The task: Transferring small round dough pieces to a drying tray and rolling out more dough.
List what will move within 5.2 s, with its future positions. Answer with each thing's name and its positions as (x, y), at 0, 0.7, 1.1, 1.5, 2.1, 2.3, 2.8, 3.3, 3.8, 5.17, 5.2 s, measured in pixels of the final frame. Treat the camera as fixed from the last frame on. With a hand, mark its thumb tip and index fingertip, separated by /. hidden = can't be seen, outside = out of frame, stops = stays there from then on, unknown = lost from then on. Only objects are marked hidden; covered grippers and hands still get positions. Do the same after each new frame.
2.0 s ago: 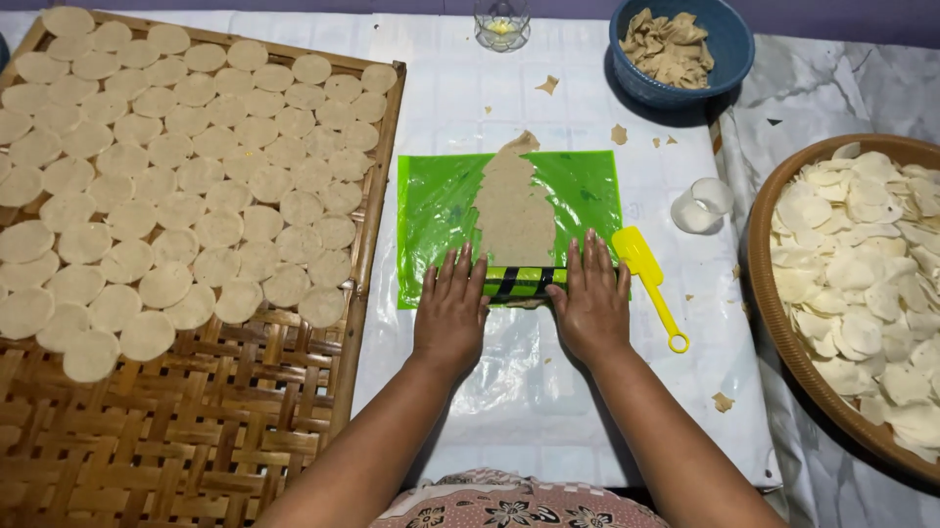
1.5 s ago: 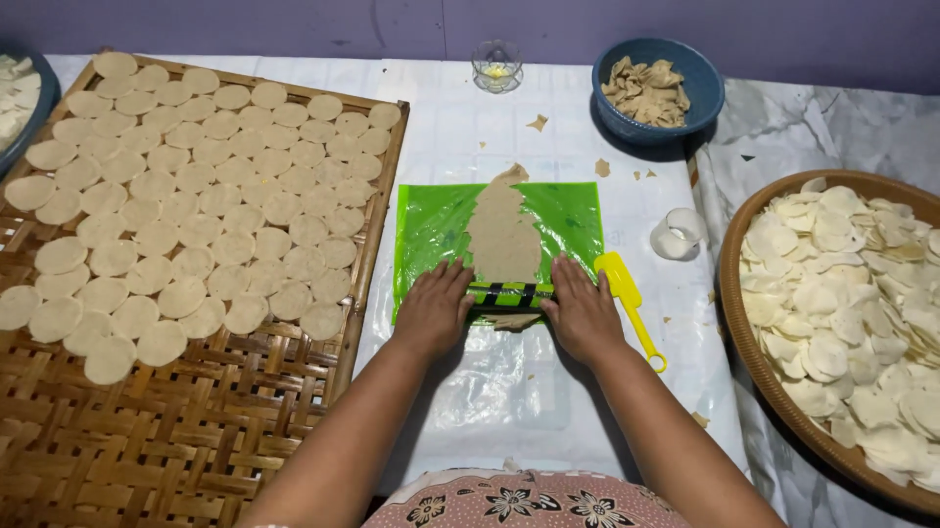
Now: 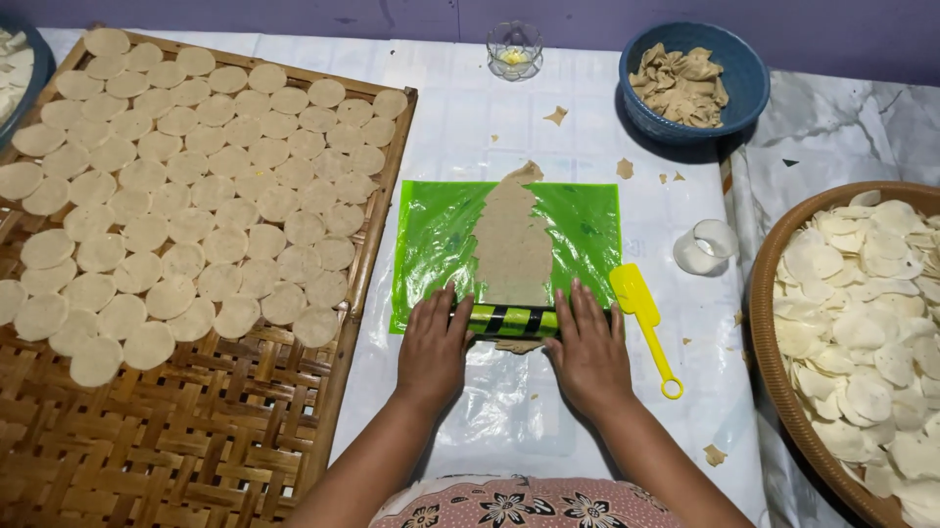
green and black striped rolling pin: (514, 321) (513, 286) (506, 224) (505, 256) (502, 265) (503, 260) (501, 218) (495, 200) (499, 226) (508, 258) (508, 257)
left hand: (473, 332)/(471, 294) (474, 288)/(464, 252) (473, 182)/(461, 157) (474, 230)/(469, 213) (516, 176)/(517, 170) (505, 209)/(509, 206) (466, 196)/(466, 183) (464, 153)/(455, 135) (466, 242)/(460, 206) (463, 256)/(456, 225) (463, 255)/(456, 224)
right hand: (546, 338)/(557, 291) (529, 305)/(557, 267) (524, 172)/(542, 146) (516, 263)/(531, 231) (522, 291)/(527, 245) (524, 283)/(530, 239) (522, 238)/(520, 196) (513, 158)/(533, 139) (512, 234)/(541, 199) (531, 280)/(551, 236) (528, 280)/(554, 235)

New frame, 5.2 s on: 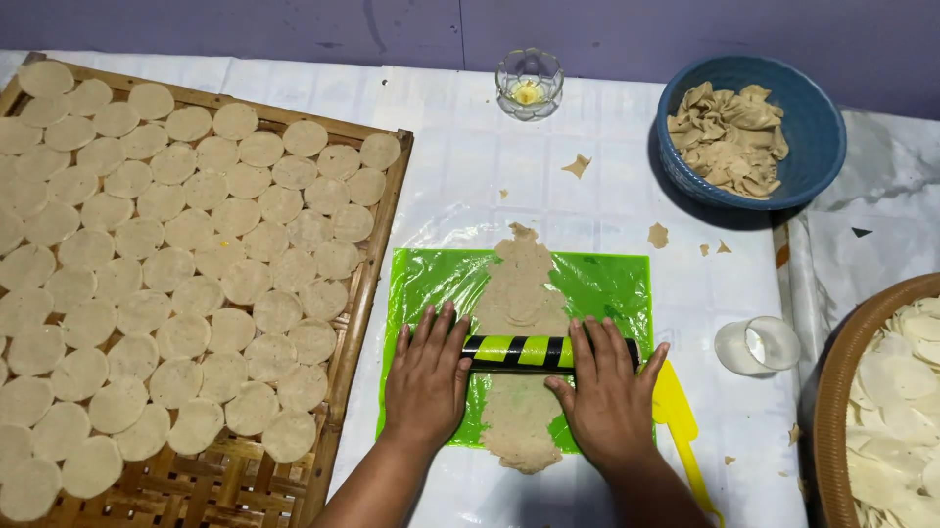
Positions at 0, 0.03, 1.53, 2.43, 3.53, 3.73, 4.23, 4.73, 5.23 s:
green and black striped rolling pin: (524, 353) (524, 351) (507, 247) (534, 344) (533, 419) (530, 402) (541, 445) (396, 388) (397, 400)
yellow plastic spatula: (681, 436) (681, 436) (681, 436) (681, 436) (681, 436) (681, 436) (685, 428) (635, 430) (558, 440)
flattened sheet of beige dough: (521, 345) (521, 344) (517, 333) (527, 331) (529, 367) (529, 367) (528, 384) stops
left hand: (470, 355)/(462, 315) (470, 354)/(461, 314) (462, 175)/(444, 155) (482, 263)/(460, 230) (488, 413)/(474, 365) (485, 380)/(467, 336) (482, 476)/(480, 433) (406, 467)/(367, 438) (410, 475)/(368, 448)
right hand: (551, 375)/(576, 322) (547, 375)/(579, 321) (529, 180)/(550, 158) (572, 373)/(577, 321) (565, 413)/(590, 360) (560, 378)/(589, 329) (675, 449)/(688, 410) (639, 443)/(632, 428) (559, 442)/(554, 442)

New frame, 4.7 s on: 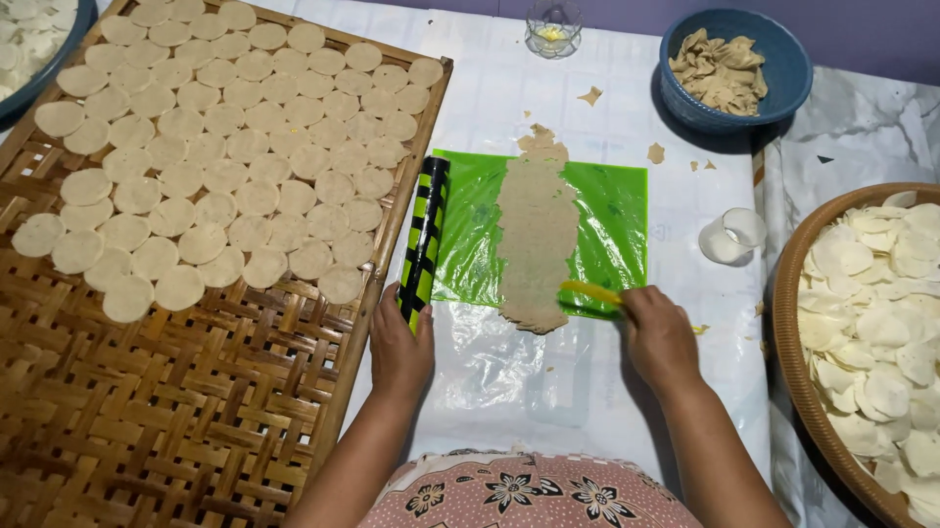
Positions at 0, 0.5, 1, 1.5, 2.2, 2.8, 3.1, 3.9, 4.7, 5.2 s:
green and black striped rolling pin: (425, 242) (424, 250) (430, 251) (428, 252) (429, 253) (502, 269) (510, 267) (509, 261) (527, 280) (598, 261)
yellow plastic spatula: (624, 304) (558, 307) (585, 330) (658, 312) stops
flattened sheet of beige dough: (538, 230) (538, 230) (538, 230) (538, 230) (538, 230) (541, 215) (544, 208) (534, 203) (525, 213) (525, 213)
trimmed strip of dough: hidden (530, 323) (547, 340) (535, 344) (502, 271) hidden hidden hidden hidden hidden
left hand: (427, 308)/(396, 283) (429, 315)/(396, 287) (430, 314)/(400, 287) (428, 315)/(398, 289) (429, 315)/(399, 290) (452, 301)/(456, 256) (460, 275)/(462, 239) (459, 249)/(450, 212) (469, 222)/(476, 218) (487, 230)/(485, 228)
right hand: (627, 317)/(622, 305) (557, 314)/(553, 314) (592, 339)/(582, 336) (550, 360)/(548, 332) (509, 270)/(515, 273) (543, 284)/(530, 245) (517, 287)/(537, 240) (515, 256)/(538, 216) (569, 314)/(579, 279) (617, 317)/(641, 293)

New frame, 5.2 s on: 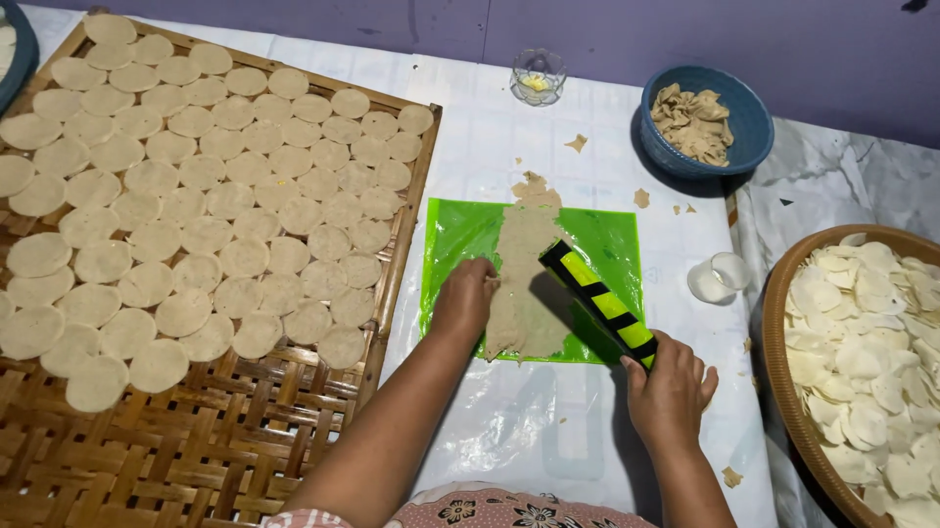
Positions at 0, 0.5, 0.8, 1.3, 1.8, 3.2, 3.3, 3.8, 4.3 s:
green and black striped rolling pin: (605, 308) (547, 292) (513, 306) (513, 258) (515, 283) (523, 299) (525, 308) (524, 352) (528, 323)
left hand: (494, 283)/(492, 281) (419, 269)/(414, 233) (477, 296)/(468, 262) (475, 201)/(466, 173) (480, 266)/(466, 234) (484, 245)/(467, 214) (481, 264)/(470, 231) (469, 372)/(472, 326) (467, 335)/(473, 301)
right hand: (629, 364)/(650, 338) (571, 327)/(583, 288) (520, 328)/(540, 286) (525, 212)/(537, 188) (524, 280)/(551, 238) (546, 245)/(560, 222) (550, 261)/(562, 235) (559, 377)/(585, 329) (577, 340)/(578, 314)

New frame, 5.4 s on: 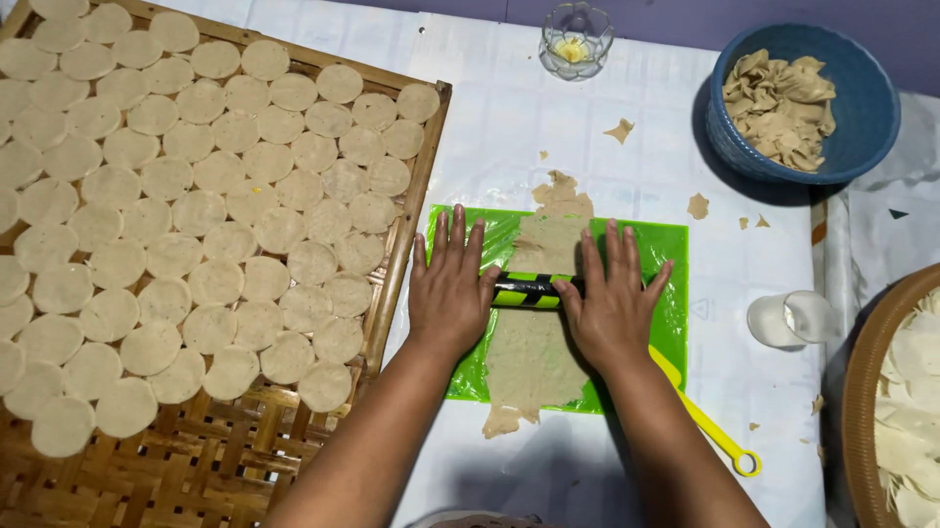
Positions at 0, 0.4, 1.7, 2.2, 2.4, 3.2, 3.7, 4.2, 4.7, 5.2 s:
green and black striped rolling pin: (532, 290) (537, 279) (535, 219) (546, 206) (554, 209) (545, 240) (542, 298) (533, 308) (542, 274) (596, 243)
flattened sheet of beige dough: (540, 304) (544, 294) (547, 296) (556, 307) (556, 307) (555, 298) (552, 306) (558, 339) stops
small torn bit of dough: (501, 422) (501, 422) (501, 422) (501, 422) (501, 422) (501, 422) (501, 422) (513, 416) (492, 368) (510, 290)
left hand: (495, 265)/(479, 222) (499, 289)/(485, 242) (502, 155)/(486, 127) (495, 118)/(470, 97) (491, 135)/(492, 102) (509, 181)/(500, 137) (503, 303)/(497, 255) (511, 434)/(509, 421) (488, 377)/(489, 371) (503, 299)/(499, 298)
right hand: (557, 278)/(585, 233) (561, 297)/(592, 249) (566, 159)/(586, 132) (574, 233)/(582, 193) (591, 234)/(594, 193) (576, 181)/(597, 148) (560, 307)/(582, 257) (574, 328)/(574, 283) (583, 319)/(592, 274) (625, 306)/(652, 261)

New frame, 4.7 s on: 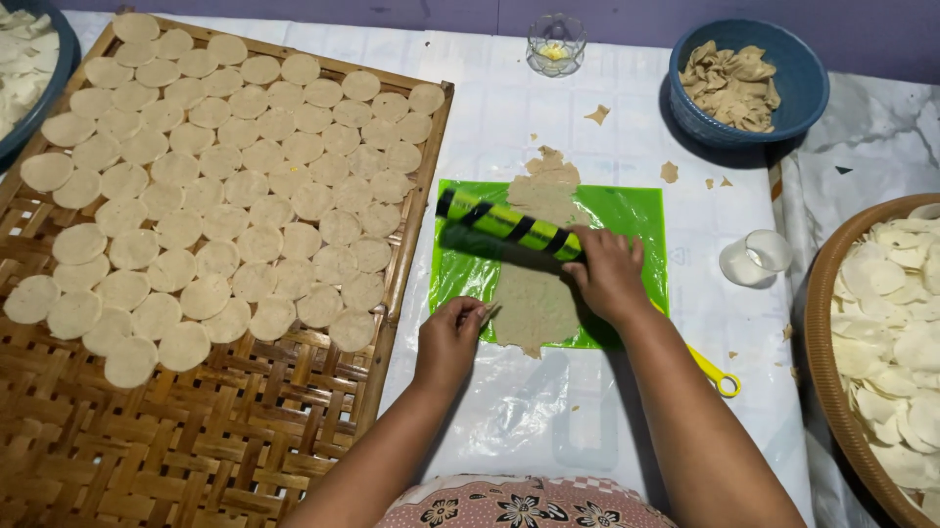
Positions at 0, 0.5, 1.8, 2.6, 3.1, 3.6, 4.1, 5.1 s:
green and black striped rolling pin: (529, 232) (570, 192) (513, 224) (513, 199) (518, 210) (537, 239) (539, 235) (394, 196)
small torn bit of dough: (489, 312) (502, 250) hidden hidden hidden hidden hidden hidden
crumpled dough scrap: hidden hidden hidden hidden hidden (754, 62) (784, 56) (498, 240)
left hand: (485, 315)/(485, 311) (496, 255)/(493, 256) (469, 167)/(459, 136) (481, 123)/(461, 102) (487, 156)/(459, 130) (509, 242)/(500, 213) (508, 251)/(498, 217) (402, 255)/(362, 235)
right hand: (567, 268)/(572, 228) (600, 245)/(619, 203) (539, 179)/(554, 155) (543, 126)/(568, 107) (636, 103)/(631, 101) (753, 77)/(745, 57) (806, 69)/(815, 53) (505, 239)/(510, 233)

